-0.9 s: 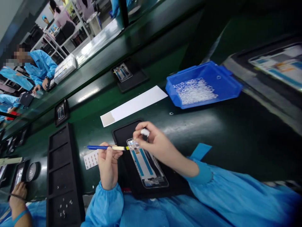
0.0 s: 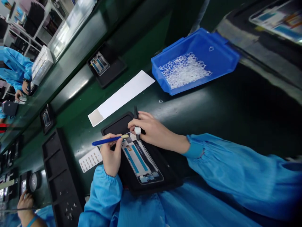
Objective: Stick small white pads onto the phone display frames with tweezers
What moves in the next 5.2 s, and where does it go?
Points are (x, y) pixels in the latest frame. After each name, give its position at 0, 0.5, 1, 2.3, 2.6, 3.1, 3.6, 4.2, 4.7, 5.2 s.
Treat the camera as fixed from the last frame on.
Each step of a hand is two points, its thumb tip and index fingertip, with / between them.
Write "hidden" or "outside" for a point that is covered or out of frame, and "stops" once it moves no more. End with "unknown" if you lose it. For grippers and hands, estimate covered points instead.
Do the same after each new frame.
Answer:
blue pick-up pen with cream tip: (110, 139) (113, 138) (123, 141) (108, 136) (107, 138) (113, 140) (117, 139) (118, 142) (114, 142) (102, 143)
black tweezers with white wrap: (137, 124) (137, 124) (138, 124) (139, 126) (138, 128) (139, 125) (139, 125) (139, 126) (137, 130) (135, 133)
left hand: (120, 138)/(115, 137) (122, 137)/(118, 135) (128, 137)/(128, 134) (115, 133)/(109, 134) (116, 135)/(110, 136) (122, 138)/(118, 137) (125, 137)/(122, 134) (127, 137)/(125, 136) (123, 140)/(119, 139) (111, 139)/(106, 139)
right hand: (141, 129)/(131, 130) (142, 129)/(133, 132) (141, 129)/(132, 131) (129, 134)/(131, 131) (130, 137)/(130, 133) (140, 128)/(134, 131) (142, 128)/(135, 131) (140, 127)/(136, 131) (138, 133)/(134, 136) (135, 135)/(130, 136)

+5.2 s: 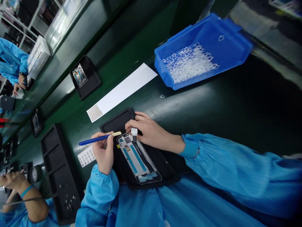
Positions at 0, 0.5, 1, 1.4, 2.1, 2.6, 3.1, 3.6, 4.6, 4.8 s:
blue pick-up pen with cream tip: (100, 139) (131, 147) (135, 152) (134, 150) (99, 152) (132, 148) (134, 145) (134, 151) (117, 159) (120, 161)
left hand: (110, 135)/(104, 135) (123, 144)/(126, 135) (122, 146)/(128, 137) (119, 146)/(127, 135) (106, 142)/(112, 148) (120, 146)/(125, 137) (123, 144)/(126, 135) (122, 146)/(126, 136) (117, 157)/(109, 143) (121, 158)/(117, 145)
right hand: (134, 131)/(129, 132) (135, 131)/(129, 132) (136, 131)/(129, 132) (136, 131)/(129, 132) (135, 132)/(129, 132) (135, 132)/(129, 132) (138, 132)/(130, 132) (135, 131)/(129, 132) (131, 133)/(127, 135) (123, 138)/(124, 131)

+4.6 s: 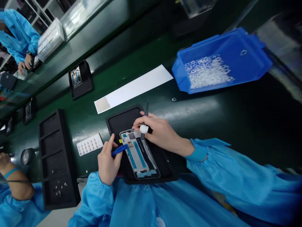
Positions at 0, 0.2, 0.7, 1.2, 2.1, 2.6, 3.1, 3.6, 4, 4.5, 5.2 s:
blue pick-up pen with cream tip: (119, 150) (122, 153) (104, 145) (121, 157) (130, 167) (131, 168) (125, 161) (124, 159) (126, 144) (120, 151) (114, 114)
black tweezers with white wrap: (144, 124) (145, 125) (138, 118) (135, 122) (134, 125) (135, 125) (138, 122) (141, 120) (168, 107) (156, 105) (117, 91)
phone display frame with blue strips: (139, 154) (139, 158) (138, 166) (134, 156) (132, 157) (133, 156) (132, 151) (132, 150) (135, 145) stops
left hand: (119, 148)/(114, 134) (124, 149)/(121, 137) (121, 145)/(121, 135) (122, 151)/(118, 136) (123, 154)/(119, 137) (123, 153)/(120, 137) (124, 149)/(117, 135) (125, 148)/(116, 135) (121, 143)/(113, 127) (112, 149)/(113, 136) (104, 115)/(111, 108)
right hand: (139, 127)/(136, 128) (133, 129)/(134, 123) (125, 127)/(129, 117) (125, 132)/(127, 121) (126, 134)/(128, 122) (127, 133)/(129, 121) (131, 133)/(129, 117) (131, 134)/(131, 118) (157, 102)/(156, 103) (146, 101)/(144, 101) (110, 94)/(114, 94)

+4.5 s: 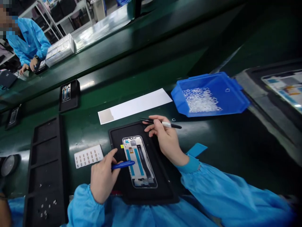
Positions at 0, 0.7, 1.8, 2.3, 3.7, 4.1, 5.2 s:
blue pick-up pen with cream tip: (122, 165) (116, 126) (116, 121) (131, 127) (122, 134) (127, 171) (105, 161)
black tweezers with white wrap: (161, 123) (123, 105) (158, 128) (156, 129) (169, 135) (144, 137) (149, 125)
phone display frame with blue strips: (139, 162) (139, 162) (139, 162) (139, 162) (139, 162) (139, 162) (137, 177)
left hand: (113, 163)/(115, 149) (107, 126)/(114, 119) (117, 124)/(119, 123) (133, 132)/(130, 136) (126, 139)/(124, 136) (127, 173)/(123, 157) (123, 164)/(123, 149)
right hand: (153, 118)/(148, 117) (116, 107)/(120, 107) (144, 127)/(149, 133) (144, 129)/(148, 135) (156, 130)/(151, 129) (142, 134)/(136, 136) (133, 131)/(134, 123)

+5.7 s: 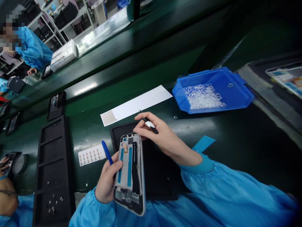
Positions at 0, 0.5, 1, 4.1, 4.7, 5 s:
blue pick-up pen with cream tip: (108, 154) (120, 169) (139, 183) hidden (64, 169) (73, 169)
black tweezers with white wrap: (149, 124) (149, 128) (147, 133) (177, 119) (130, 145) (95, 149)
phone display frame with blue strips: (130, 172) (137, 168) (134, 161) (74, 94) stops
phone display frame with blue strips: (288, 79) (288, 79) (288, 79) (136, 145) (131, 152) (130, 146)
black foam tray: (280, 85) (280, 85) (280, 85) (153, 163) (146, 163) (145, 160)
left hand: (123, 159)/(125, 149) (126, 163)/(125, 150) (128, 169)/(125, 152) (86, 195)/(99, 179) (76, 165)/(73, 162) (81, 166)/(80, 165)
right hand: (134, 128)/(136, 121) (135, 133)/(135, 123) (134, 137)/(134, 129) (163, 122)/(158, 115) (122, 146)/(116, 134) (102, 157)/(91, 154)

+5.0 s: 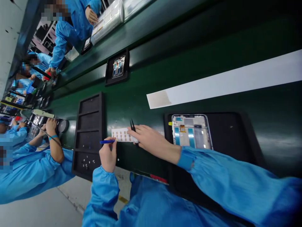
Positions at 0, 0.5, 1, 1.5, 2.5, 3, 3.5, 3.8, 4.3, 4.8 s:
blue pick-up pen with cream tip: (108, 141) (114, 143) (138, 152) (147, 132) (167, 127) (183, 127) (196, 126) (186, 121) (202, 145) (189, 134)
black tweezers with white wrap: (133, 129) (159, 137) (195, 137) outside (231, 129) (237, 132) (236, 133) (232, 133) (234, 131) outside
left hand: (116, 141)/(114, 140) (125, 140)/(118, 141) (158, 143)/(148, 146) (172, 132)/(150, 129) (185, 129)/(174, 127) (199, 130)/(196, 126) (211, 128)/(211, 124) (200, 124)/(195, 122) (183, 136)/(196, 128) (175, 121)/(182, 113)
right hand: (140, 139)/(128, 133) (144, 140)/(144, 133) (173, 136)/(175, 127) outside (229, 135)/(211, 121) (236, 138)/(219, 126) (236, 139)/(218, 125) (231, 138)/(215, 125) (231, 135)/(212, 122) (296, 62)/(251, 74)

